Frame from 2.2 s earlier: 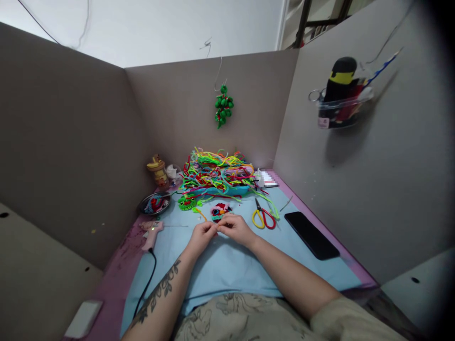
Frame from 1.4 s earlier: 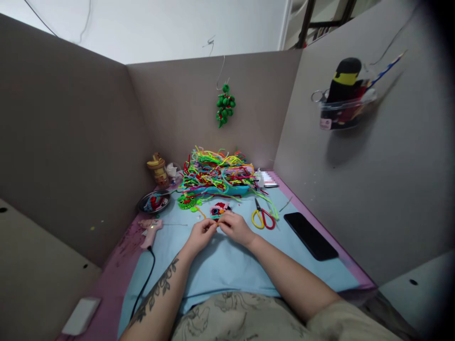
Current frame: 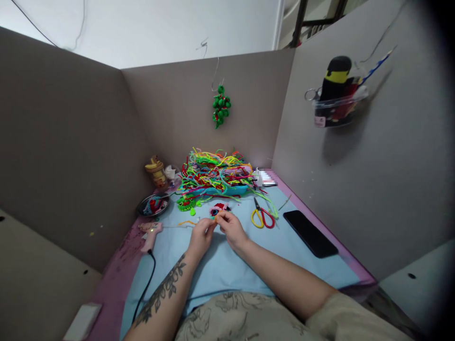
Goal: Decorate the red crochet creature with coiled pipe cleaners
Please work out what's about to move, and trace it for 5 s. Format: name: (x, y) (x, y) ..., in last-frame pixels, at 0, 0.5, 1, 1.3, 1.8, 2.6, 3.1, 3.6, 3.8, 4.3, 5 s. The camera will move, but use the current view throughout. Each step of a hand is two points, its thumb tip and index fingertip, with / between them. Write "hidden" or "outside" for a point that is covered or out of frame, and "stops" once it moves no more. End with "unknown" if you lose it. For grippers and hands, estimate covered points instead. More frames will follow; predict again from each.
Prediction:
right hand: (217, 216)/(216, 221) (219, 220)/(214, 215) (217, 225)/(215, 226) (217, 225)/(217, 228) (215, 223)/(218, 223) (218, 222)/(216, 225) (216, 223)/(216, 226) (219, 222)/(213, 220) (218, 223)/(216, 224) (216, 229)/(217, 230) (216, 229)/(215, 228)

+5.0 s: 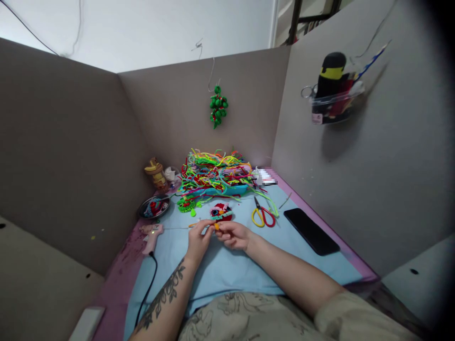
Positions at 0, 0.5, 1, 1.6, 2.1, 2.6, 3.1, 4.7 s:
right hand: (216, 229)/(216, 228) (215, 226)/(219, 229) (220, 224)/(219, 225) (215, 218)/(212, 218) (216, 224)/(215, 224) (219, 220)/(217, 222) (217, 224)/(210, 224) unknown

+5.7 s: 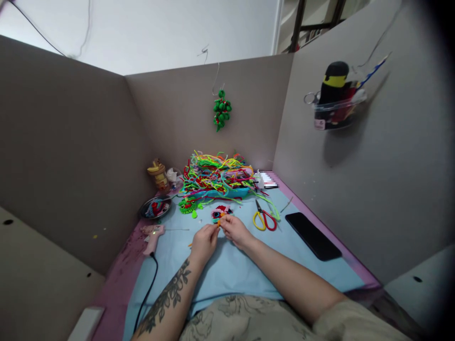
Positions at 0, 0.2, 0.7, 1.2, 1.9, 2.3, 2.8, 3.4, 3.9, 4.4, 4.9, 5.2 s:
left hand: (218, 231)/(222, 229) (219, 230)/(223, 231) (218, 228)/(221, 232) (215, 223)/(216, 236) (215, 224)/(215, 234) (216, 224)/(216, 226) (217, 226)/(217, 233) stops
right hand: (219, 219)/(222, 225) (218, 221)/(221, 225) (220, 226)/(218, 229) (219, 229)/(213, 231) (217, 227)/(212, 224) (218, 228)/(215, 227) (218, 227)/(215, 227) (217, 225)/(213, 225) (218, 227)/(216, 228) (217, 227)/(215, 228) (218, 229)/(215, 230) (220, 229)/(212, 224)

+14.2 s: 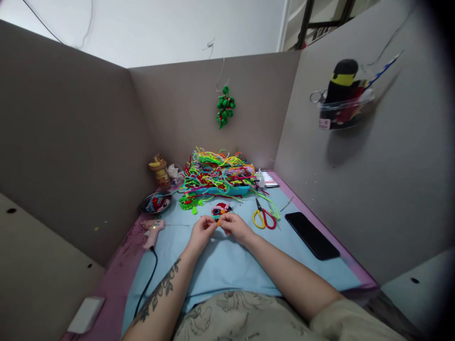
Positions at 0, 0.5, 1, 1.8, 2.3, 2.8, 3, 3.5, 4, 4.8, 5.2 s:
right hand: (218, 222)/(221, 225) (218, 227)/(220, 226) (216, 223)/(216, 220) (219, 220)/(219, 221) (218, 220)/(218, 222) (217, 221)/(220, 229) (216, 219)/(218, 223) (217, 224)/(215, 224) (220, 219)/(220, 221) (218, 221)/(216, 227) (218, 225)/(210, 224)

